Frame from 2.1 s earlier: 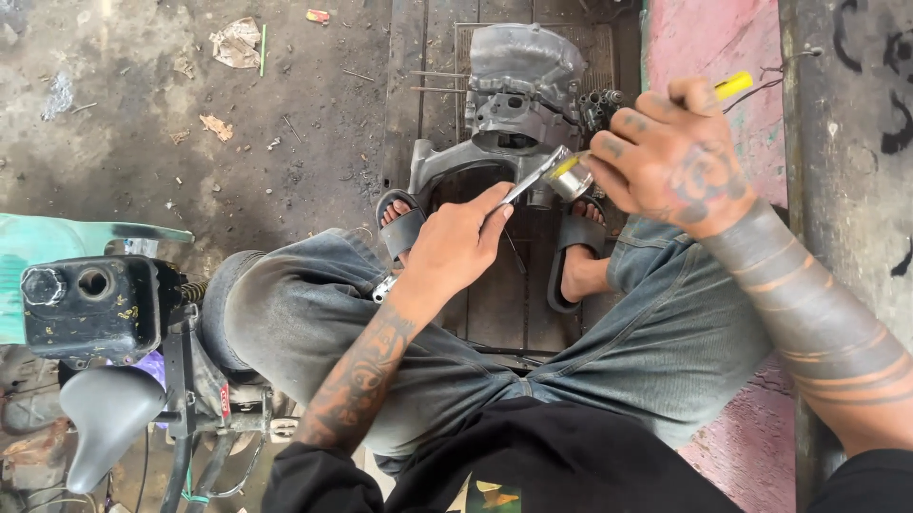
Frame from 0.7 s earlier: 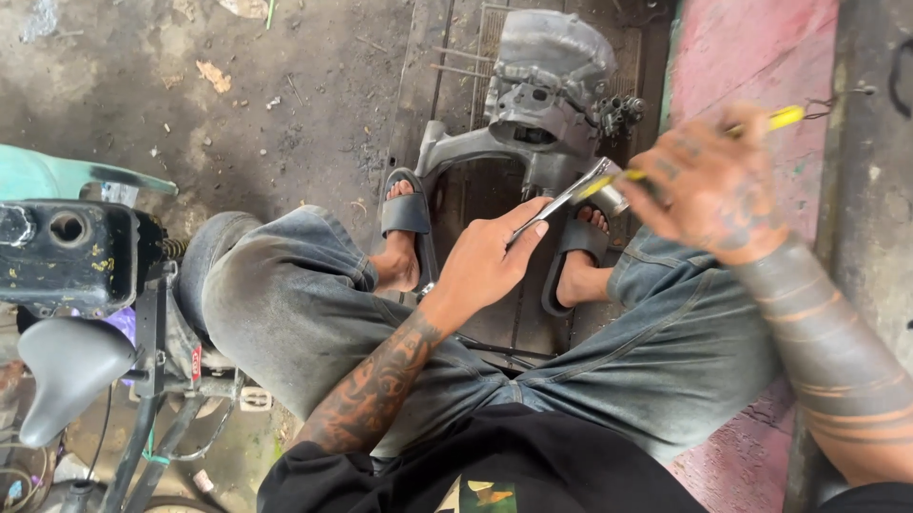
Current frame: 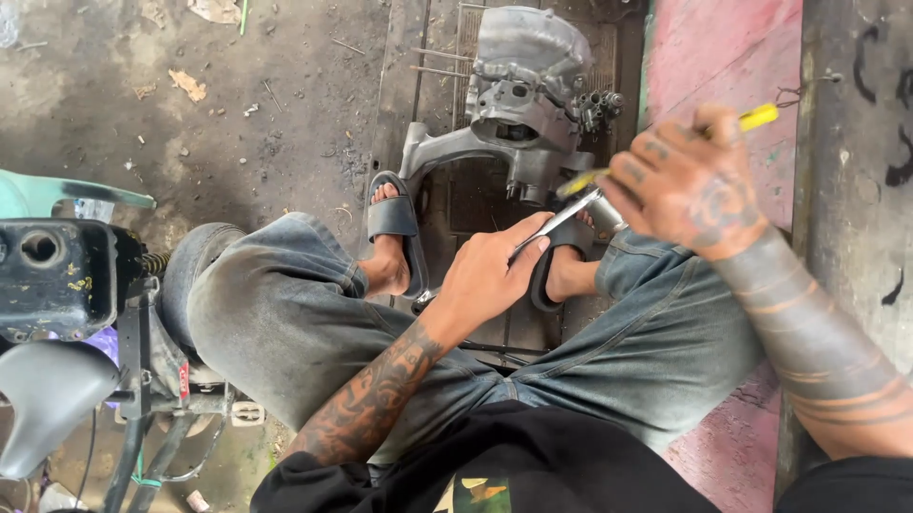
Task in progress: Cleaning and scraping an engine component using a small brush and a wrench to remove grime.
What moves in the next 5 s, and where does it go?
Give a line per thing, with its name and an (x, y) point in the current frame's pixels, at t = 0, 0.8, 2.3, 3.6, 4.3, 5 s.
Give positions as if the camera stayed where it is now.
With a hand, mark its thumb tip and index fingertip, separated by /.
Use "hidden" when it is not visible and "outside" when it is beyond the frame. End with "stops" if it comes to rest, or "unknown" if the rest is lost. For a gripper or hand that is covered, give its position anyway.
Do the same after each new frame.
chrome kick-start lever: (514, 254) (500, 241) (496, 245) stops
small yellow-handled brush: (668, 150) (679, 134) (626, 171) (635, 159) (626, 167) (702, 113)
left hand: (539, 239)/(553, 216) (522, 232)/(530, 206) (524, 232)/(527, 209) (522, 227)/(520, 211) (521, 232)/(523, 205) (514, 232)/(521, 210)
right hand: (606, 163)/(644, 170) (605, 165)/(644, 180) (613, 179)/(604, 186) (593, 177)/(606, 187) (577, 172)/(594, 198) (623, 128)/(661, 143)

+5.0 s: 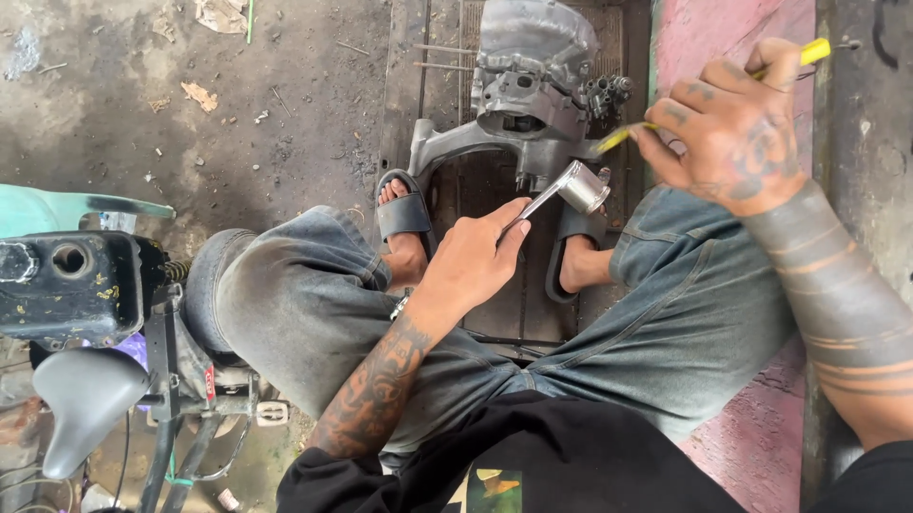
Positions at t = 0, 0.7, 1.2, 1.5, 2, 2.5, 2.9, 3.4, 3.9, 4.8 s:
chrome kick-start lever: (501, 239) (497, 240) (496, 235) (500, 240) (500, 235) (498, 233) (502, 226) stops
small yellow-handled brush: (710, 94) (668, 117) (658, 131) (651, 143) (658, 131) (686, 102) (662, 125) (696, 101) (695, 97) (665, 127)
right hand: (630, 114)/(669, 127) (597, 143)/(637, 151) (589, 165)/(625, 169) (590, 168)/(623, 177) (591, 164)/(626, 172) (622, 138)/(636, 129) (604, 152)/(624, 152) (640, 114)/(657, 120) (627, 123)/(666, 120) (598, 168)/(630, 157)

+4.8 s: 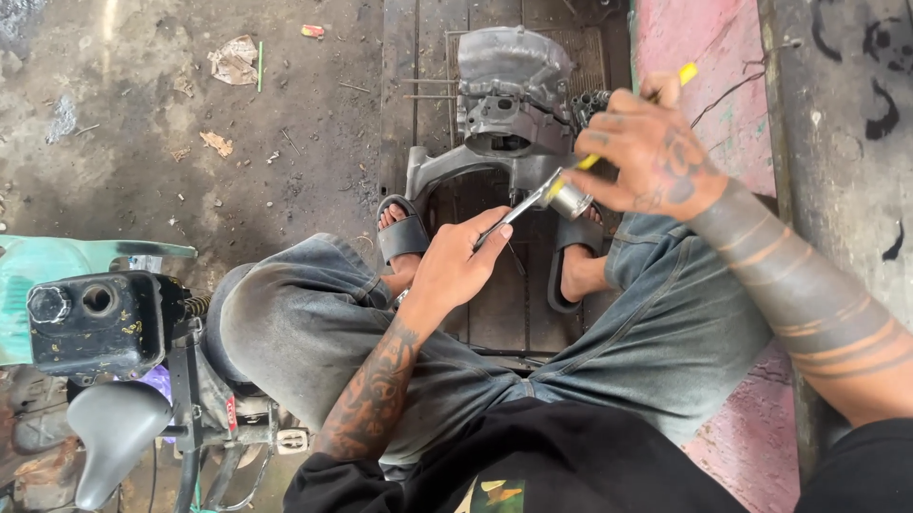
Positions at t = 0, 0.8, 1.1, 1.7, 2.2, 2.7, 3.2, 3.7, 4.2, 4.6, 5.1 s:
chrome kick-start lever: (485, 238) (482, 241) (483, 243) (481, 240) (478, 240) (463, 225) (476, 227) (474, 227) (507, 257) (494, 247) (497, 251)
small yellow-handled brush: (622, 134) (641, 115) (634, 127) (640, 115) (644, 114) (641, 126) (631, 139) (647, 127) (608, 149) (635, 121) (634, 130)
left hand: (505, 227)/(511, 209) (504, 231)/(511, 212) (506, 232)/(516, 217) (504, 229)/(514, 210) (502, 227)/(512, 203) (499, 216)/(504, 188) (495, 222)/(518, 197) (498, 219)/(508, 192) (510, 234)/(538, 253) (492, 211)/(511, 242) (502, 211)/(516, 243)
right hand: (564, 176)/(595, 164) (580, 151)/(616, 141) (574, 169)/(603, 157) (578, 152)/(609, 141) (573, 145)/(610, 134) (579, 156)/(613, 152) (575, 168)/(598, 172) (607, 129)/(604, 141) (561, 148)/(573, 165) (591, 119)/(606, 133) (582, 139)/(597, 151)

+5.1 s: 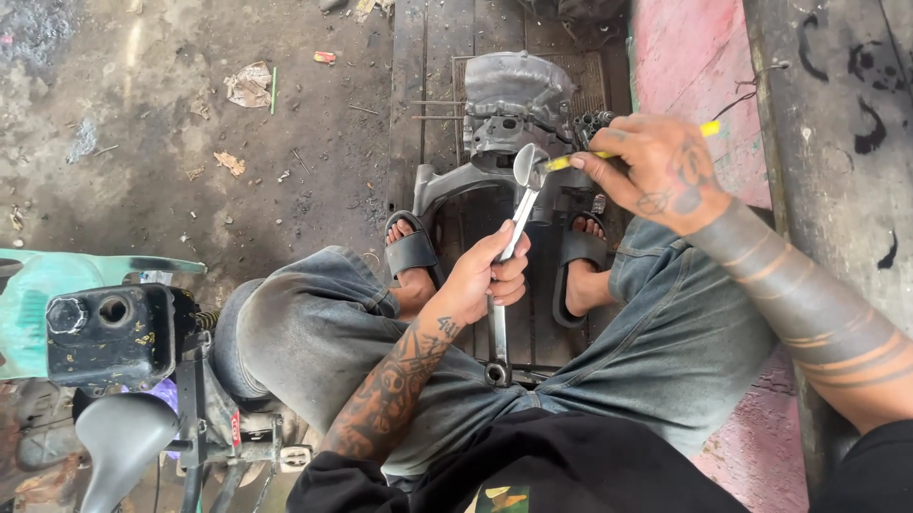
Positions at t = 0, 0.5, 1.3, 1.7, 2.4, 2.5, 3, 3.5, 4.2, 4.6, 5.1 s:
chrome kick-start lever: (502, 262) (496, 258) (502, 279) (508, 281) (506, 282) stops
small yellow-handled brush: (632, 147) (642, 130) (657, 119) (639, 129) (647, 123) (643, 128) (628, 143) (635, 138) (637, 143) (650, 130) (645, 132)
left hand: (507, 224)/(521, 255) (496, 218)/(497, 261) (519, 231)/(508, 271) (523, 232)/(512, 272) (523, 236)/(513, 273) (523, 236)/(512, 275) stops
right hand: (582, 155)/(598, 167) (597, 132)/(619, 145) (577, 138)/(621, 145) (564, 164)/(598, 152) (571, 155)/(605, 146) (572, 170)/(597, 155) (562, 172)/(589, 164) (566, 164)/(596, 160) (564, 171)/(598, 169) (573, 155)/(606, 150) (568, 156)/(604, 154)

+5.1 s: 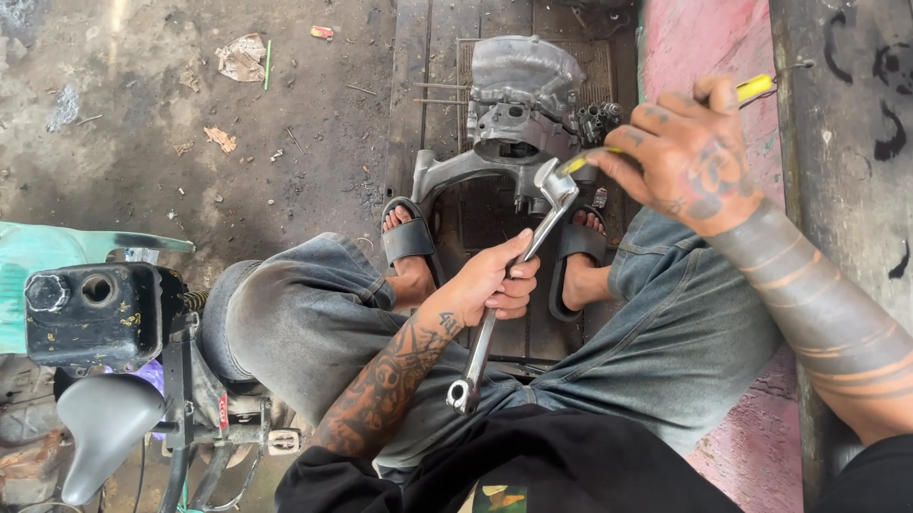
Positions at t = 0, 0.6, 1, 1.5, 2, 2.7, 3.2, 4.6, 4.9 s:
chrome kick-start lever: (505, 279) (504, 264) (515, 252) stops
small yellow-handled brush: (666, 125) (587, 173) (559, 226) (555, 230) (556, 226) (549, 226) (547, 234) (547, 239) (550, 225)
left hand: (531, 226)/(514, 274) (503, 210)/(506, 261) (508, 213)/(522, 254) (504, 216)/(519, 257) stops
right hand: (583, 148)/(620, 147) (593, 149)/(576, 171) (547, 190)/(527, 207) (536, 203)/(516, 212) (546, 195)/(531, 207) (542, 199)/(530, 212) (539, 210)/(528, 222) (536, 217)/(529, 229) (543, 202)/(534, 216)

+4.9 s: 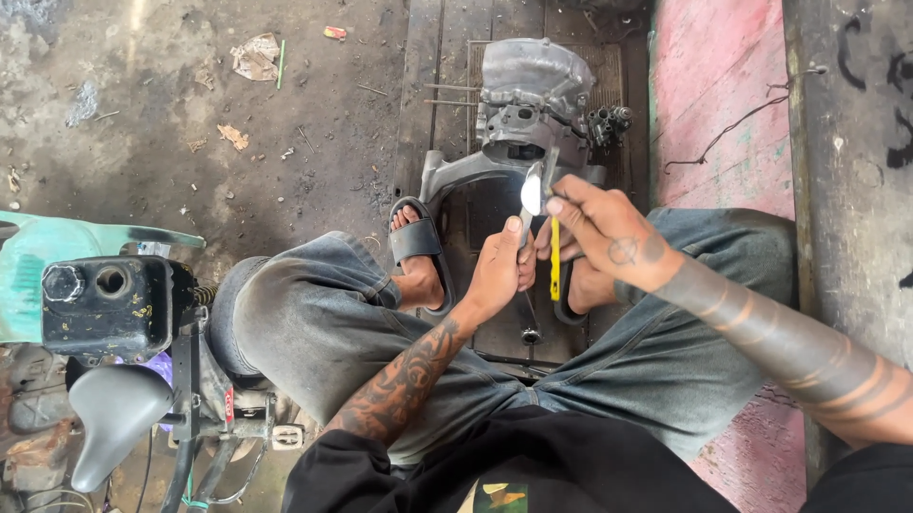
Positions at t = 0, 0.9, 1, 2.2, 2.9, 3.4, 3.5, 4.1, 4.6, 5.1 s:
small yellow-handled brush: (555, 225) (551, 232) (553, 235) (555, 237) (555, 233) (556, 237) (554, 244) (553, 236) (556, 232) (550, 238)
right hand: (549, 202)/(540, 216) (546, 207)/(534, 220) (547, 213)/(538, 222) (548, 211)/(535, 217) (548, 207)/(536, 218) (550, 212)/(538, 225) (544, 221)/(534, 234) (555, 215)/(544, 228) (555, 211)/(549, 223) (557, 220)/(547, 229)

